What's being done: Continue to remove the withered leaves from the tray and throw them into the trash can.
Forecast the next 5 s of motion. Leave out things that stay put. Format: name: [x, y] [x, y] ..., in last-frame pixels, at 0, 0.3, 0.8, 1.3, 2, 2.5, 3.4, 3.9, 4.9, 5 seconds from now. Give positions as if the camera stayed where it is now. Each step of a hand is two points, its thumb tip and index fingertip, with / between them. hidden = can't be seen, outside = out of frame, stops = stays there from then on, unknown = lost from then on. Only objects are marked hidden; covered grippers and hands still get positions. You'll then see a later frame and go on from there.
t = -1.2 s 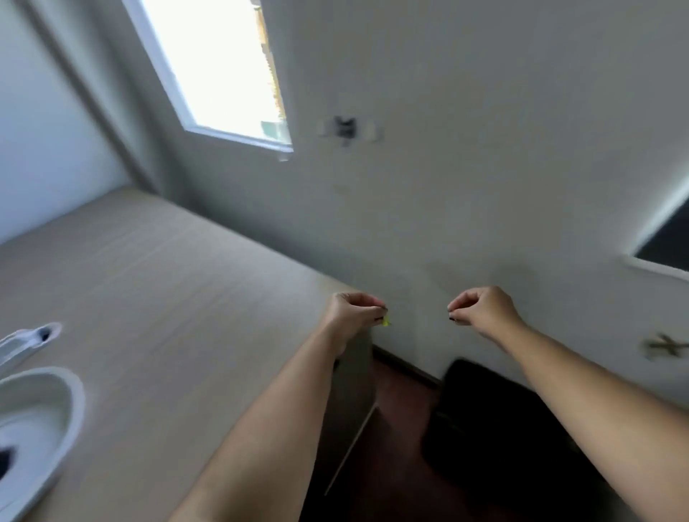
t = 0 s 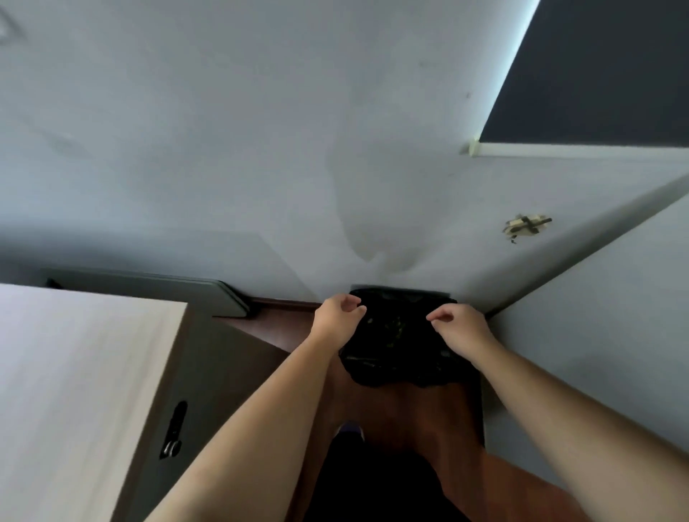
small bunch of withered leaves: hidden hidden outside outside outside outside outside outside [382, 332] [389, 318]
bunch of green withered leaves: hidden hidden outside outside outside outside outside outside [450, 334] [441, 325]
left hand: [363, 306]/[359, 303] [253, 351]/[252, 343] outside outside outside outside outside outside [382, 338]/[379, 337] [385, 321]/[385, 323]
right hand: [434, 324]/[424, 323] [330, 315]/[320, 320] outside outside outside outside outside outside [448, 347]/[448, 341] [443, 332]/[443, 327]

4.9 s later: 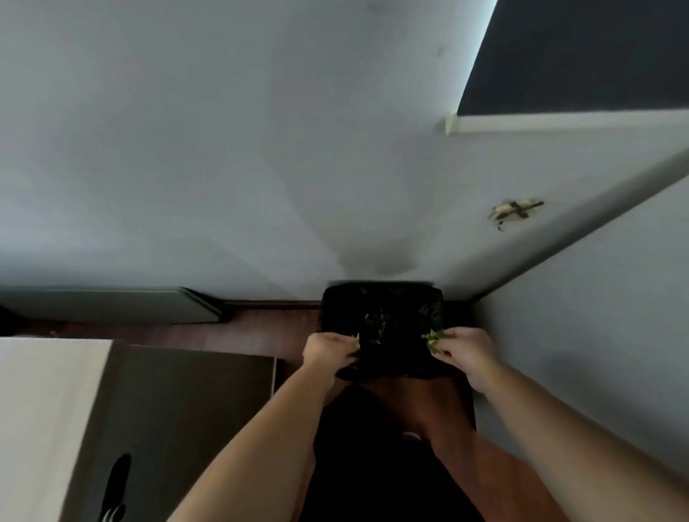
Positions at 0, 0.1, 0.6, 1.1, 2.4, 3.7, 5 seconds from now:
small bunch of withered leaves: [356, 341] [363, 320] hidden hidden hidden hidden hidden
bunch of green withered leaves: [434, 339] [422, 325] hidden hidden hidden hidden hidden
left hand: [358, 345]/[354, 345] [360, 325]/[361, 328] [312, 309]/[308, 308] outside outside outside [367, 311]/[355, 308]
right hand: [433, 348]/[432, 342] [426, 331]/[426, 324] [387, 288]/[386, 292] outside outside outside [426, 322]/[423, 312]

